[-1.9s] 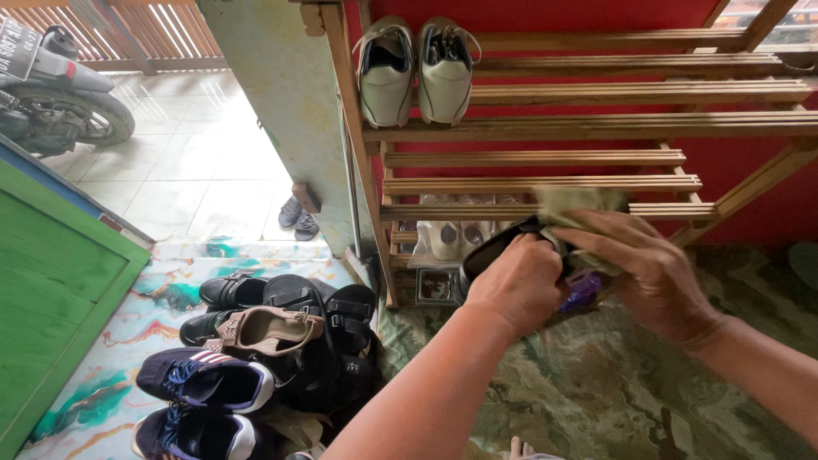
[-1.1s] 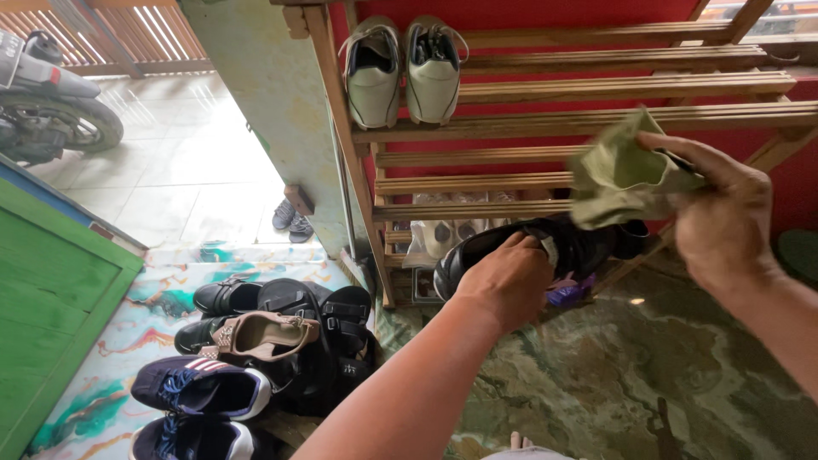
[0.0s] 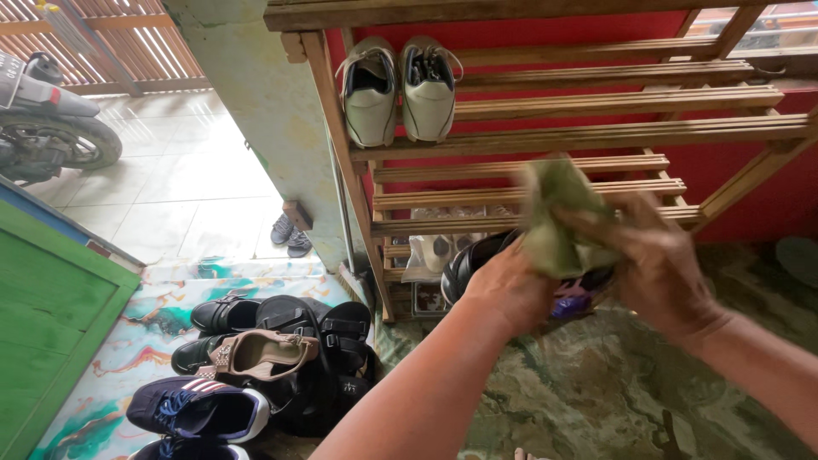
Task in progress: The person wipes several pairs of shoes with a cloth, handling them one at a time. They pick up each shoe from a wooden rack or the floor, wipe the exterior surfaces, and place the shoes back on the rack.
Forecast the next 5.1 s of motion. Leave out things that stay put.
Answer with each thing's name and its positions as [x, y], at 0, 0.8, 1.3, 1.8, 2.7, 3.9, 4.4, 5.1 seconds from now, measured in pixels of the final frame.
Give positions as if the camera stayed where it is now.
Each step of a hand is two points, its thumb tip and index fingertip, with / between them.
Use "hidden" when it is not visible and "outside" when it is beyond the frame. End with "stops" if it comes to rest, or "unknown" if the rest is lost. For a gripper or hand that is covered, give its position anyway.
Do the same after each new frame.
olive green cloth: [562, 217] [653, 174] [626, 183] [612, 174] [625, 204] [548, 226] [617, 197] [634, 269]
black sneaker with pink stripes: [511, 264] [539, 262] [536, 258] [536, 257] [528, 251] hidden [548, 234] [553, 279]
left hand: [549, 274]/[560, 256] [539, 296]/[541, 302] [540, 289]/[549, 297] [542, 290]/[544, 295] [540, 288]/[529, 290] [508, 213]/[519, 227] [540, 197]/[555, 215] [562, 223]/[543, 233]
right hand: [595, 257]/[576, 232] [679, 194]/[658, 168] [669, 206]/[638, 178] [640, 196]/[620, 178] [640, 236]/[642, 241] [571, 286]/[544, 246] [610, 262]/[621, 247] [662, 265]/[654, 247]

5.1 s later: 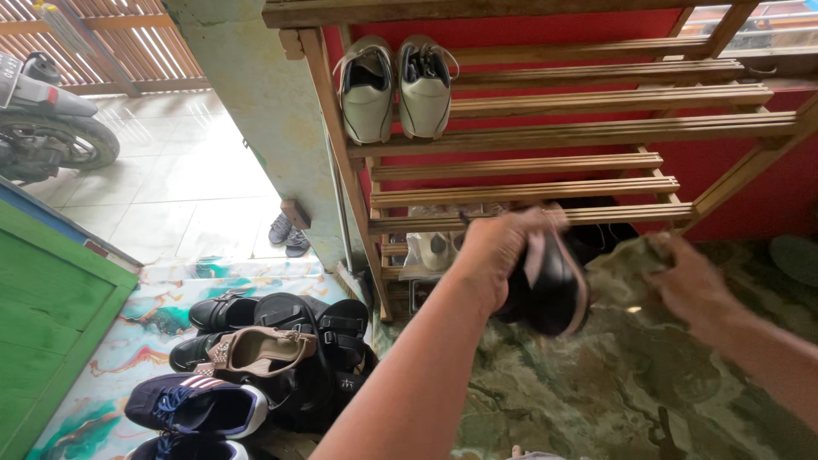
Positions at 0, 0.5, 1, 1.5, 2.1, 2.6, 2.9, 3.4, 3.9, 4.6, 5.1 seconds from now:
olive green cloth: [629, 271] [619, 247] [627, 223] [630, 181] [603, 211] [561, 241] [548, 239] [585, 219] [559, 235] hidden hidden
black sneaker with pink stripes: [547, 279] [535, 225] [532, 236] [578, 239] [624, 290] [561, 290] [543, 302] [562, 276] [541, 272] [564, 289] [584, 302]
left hand: [556, 223]/[538, 234] [537, 266]/[545, 260] [523, 266]/[523, 283] [573, 276]/[570, 277] [641, 315]/[648, 302] [603, 314]/[605, 304] [580, 309]/[587, 301] [547, 326]/[510, 207] [517, 274]/[506, 244] [540, 309]/[554, 262] [550, 313]/[578, 275]
right hand: [655, 267]/[648, 249] [644, 268]/[621, 241] [650, 235]/[641, 213] [620, 232]/[632, 183] [639, 272]/[610, 215] [580, 280]/[578, 233] [588, 251]/[578, 222] [596, 252]/[598, 255] [563, 278]/[554, 248] [558, 277]/[543, 282] [547, 315]/[545, 302]

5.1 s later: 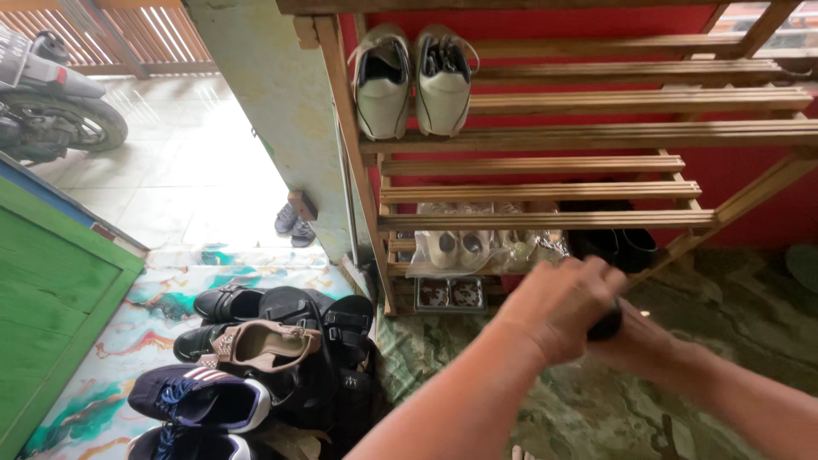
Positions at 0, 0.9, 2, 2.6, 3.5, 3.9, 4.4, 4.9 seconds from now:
olive green cloth: hidden hidden [609, 251] [681, 268] [735, 325] [678, 291] [707, 265] [645, 189]
black sneaker with pink stripes: [603, 317] [597, 315] [613, 314] [553, 252] [616, 244] [660, 188] [682, 174] [606, 106]
left hand: [569, 329]/[602, 291] [569, 330]/[590, 289] [604, 318]/[610, 287] [538, 243]/[501, 232] [615, 272]/[592, 218] [655, 222]/[621, 163] [722, 245]/[690, 165] [648, 178]/[589, 106]
right hand: [561, 327]/[559, 313] [565, 337]/[572, 332] [632, 297]/[618, 287] [710, 274]/[689, 249] [713, 287]/[714, 291] [687, 201]/[646, 241] [686, 192]/[669, 223] [645, 127]/[656, 149]

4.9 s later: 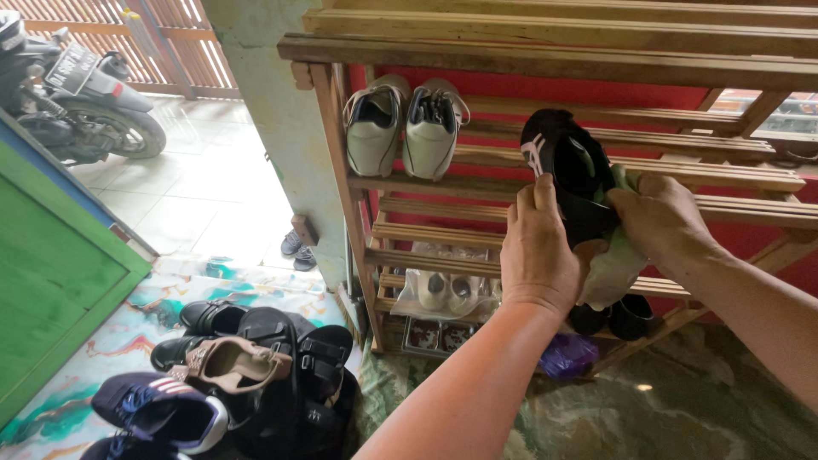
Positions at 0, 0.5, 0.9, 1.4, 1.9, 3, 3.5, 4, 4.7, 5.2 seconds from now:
olive green cloth: [613, 256] [567, 196] [558, 195] [569, 219] [573, 255] [334, 454] outside outside [421, 322] [657, 292]
black sneaker with pink stripes: [569, 172] [530, 134] [517, 136] [521, 137] stops
black sneaker with pink stripes: hidden hidden hidden hidden hidden outside outside outside [315, 454] [541, 326]
left hand: [602, 247]/[546, 172] [538, 177]/[517, 120] [531, 182]/[511, 145] [534, 186]/[512, 149] [581, 218]/[549, 212] outside outside outside outside [485, 382]/[507, 385]
right hand: [613, 195]/[626, 217] [558, 145]/[569, 154] [553, 139]/[558, 160] [570, 165]/[568, 192] [586, 204]/[567, 227] [332, 428]/[337, 423] outside outside [433, 318]/[428, 314] [666, 286]/[650, 274]

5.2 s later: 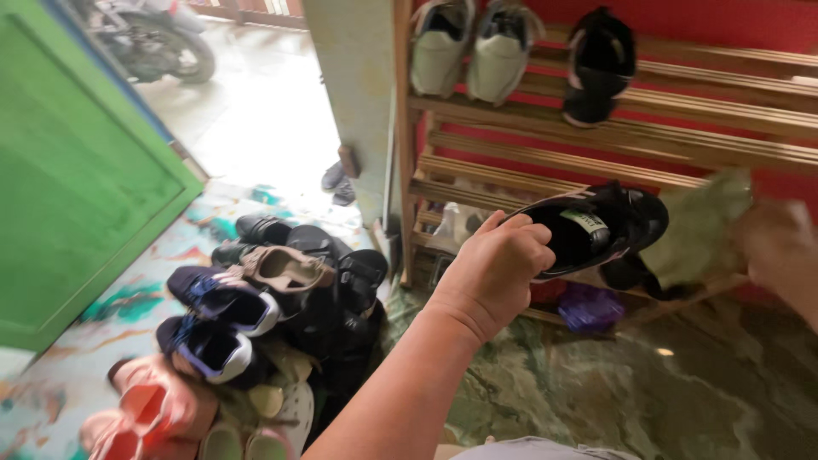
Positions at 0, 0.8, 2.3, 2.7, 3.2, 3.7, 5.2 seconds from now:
olive green cloth: [697, 234] [613, 204] [601, 234] [556, 222] [597, 217] [556, 186] [608, 276]
black sneaker with pink stripes: [582, 230] [601, 231] [571, 249] [535, 282] [542, 260] [574, 261] [569, 201]
left hand: [522, 273]/[542, 277] [548, 234]/[546, 248] [525, 229]/[544, 221] [555, 268]/[551, 235] [546, 251]/[560, 224] [552, 202]/[562, 210] [522, 162]/[532, 174]
right hand: [708, 226]/[693, 217] [662, 240]/[648, 215] [644, 274]/[626, 241] [582, 265]/[573, 232] [639, 252]/[626, 231] [629, 239]/[612, 241] [613, 291]/[615, 275]

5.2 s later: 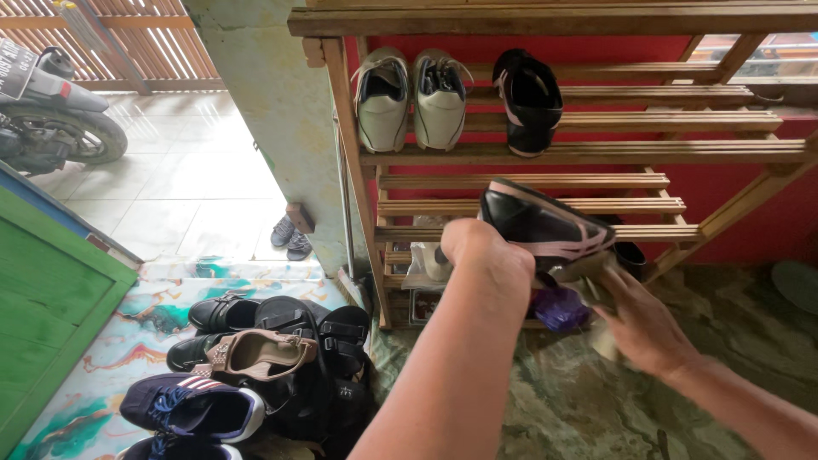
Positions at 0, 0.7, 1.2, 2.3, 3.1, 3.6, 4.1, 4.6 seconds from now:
olive green cloth: [591, 287] [614, 308] [599, 338] [557, 268] [661, 261] [643, 264] [609, 264] [642, 231]
black sneaker with pink stripes: [543, 230] [563, 235] [548, 246] [541, 308] [623, 298] [640, 292] [612, 295] [639, 298]
left hand: [491, 202]/[501, 209] [495, 204]/[506, 212] [504, 212]/[514, 223] [501, 200]/[529, 231] [670, 286]/[681, 267] [614, 343]/[605, 334] [586, 347]/[573, 346] [604, 348]/[596, 349]
right hand: [600, 301]/[597, 285] [616, 287]/[608, 258] [599, 306]/[587, 301] [596, 291]/[558, 265] [688, 290]/[654, 265] [695, 306]/[661, 270] [673, 281]/[634, 270] [705, 274]/[678, 247]

